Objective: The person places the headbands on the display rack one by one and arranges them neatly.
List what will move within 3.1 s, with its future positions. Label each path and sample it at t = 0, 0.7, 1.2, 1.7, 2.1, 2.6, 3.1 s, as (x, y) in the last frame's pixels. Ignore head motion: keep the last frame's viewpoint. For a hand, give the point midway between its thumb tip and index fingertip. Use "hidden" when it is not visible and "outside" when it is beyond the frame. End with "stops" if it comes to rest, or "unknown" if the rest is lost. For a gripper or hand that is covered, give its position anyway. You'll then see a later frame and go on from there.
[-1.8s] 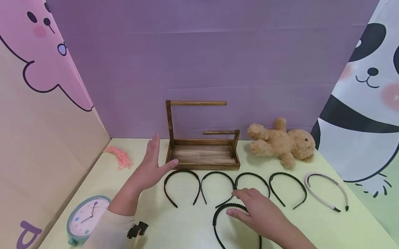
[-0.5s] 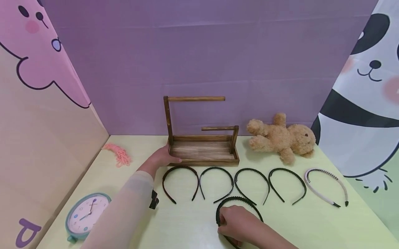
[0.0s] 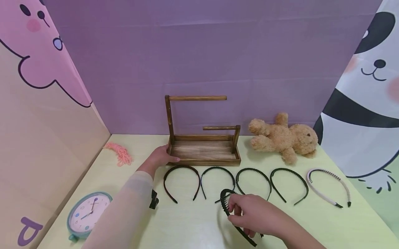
thick black toothed headband: (225, 194) (213, 171) (203, 146) (197, 129) (207, 126) (224, 126) (235, 127)
right hand: (235, 213) (233, 189) (225, 169) (215, 153) (219, 146) (232, 146) (241, 146)

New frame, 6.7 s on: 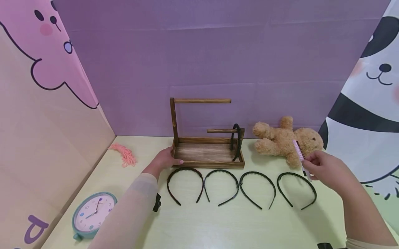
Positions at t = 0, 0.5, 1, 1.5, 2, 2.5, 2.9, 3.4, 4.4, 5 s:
pale pink headband: (299, 150) (266, 136) (228, 140) (208, 135) (211, 129) (220, 131) stops
black toothed headband: (294, 174) (294, 174) (294, 174) (294, 174) (294, 174) (294, 174) (294, 174) (294, 174) (294, 174) (284, 179)
right hand: (306, 162) (281, 158) (247, 162) (222, 155) (221, 145) (229, 144) (232, 143) (237, 150) (286, 182) (288, 183)

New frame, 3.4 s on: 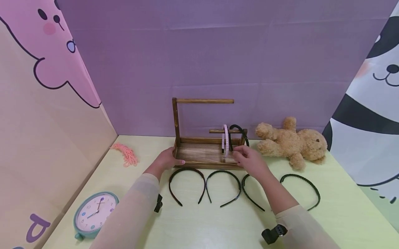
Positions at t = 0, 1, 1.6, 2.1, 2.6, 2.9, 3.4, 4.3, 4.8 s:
black toothed headband: (297, 176) (297, 176) (290, 183) (290, 167) (282, 144) (277, 122) (262, 97) (228, 96) (207, 99)
right hand: (239, 151) (289, 184) (291, 184) (291, 174) (287, 154) (283, 138) (271, 116) (237, 115) (218, 116)

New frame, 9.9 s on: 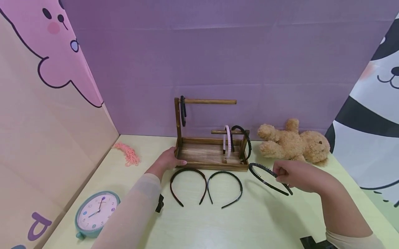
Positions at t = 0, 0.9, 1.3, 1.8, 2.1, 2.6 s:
black toothed headband: (262, 167) (261, 112) (265, 93) (248, 91) (235, 93) (215, 99)
right hand: (279, 177) (278, 137) (271, 123) (253, 115) (242, 114) (223, 118)

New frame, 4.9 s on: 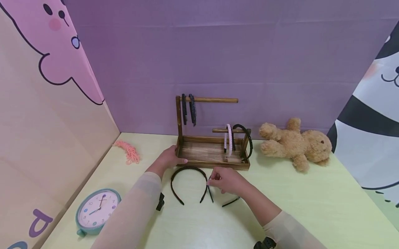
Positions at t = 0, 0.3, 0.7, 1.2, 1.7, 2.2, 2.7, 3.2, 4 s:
dark headband with blue sparkles: (211, 178) (225, 171) (229, 174) (230, 170) (218, 170) (216, 149) (240, 102) (259, 91) (226, 94)
right hand: (217, 180) (218, 191) (232, 200) (228, 193) (231, 181) (234, 161) (250, 131) (259, 116) (235, 114)

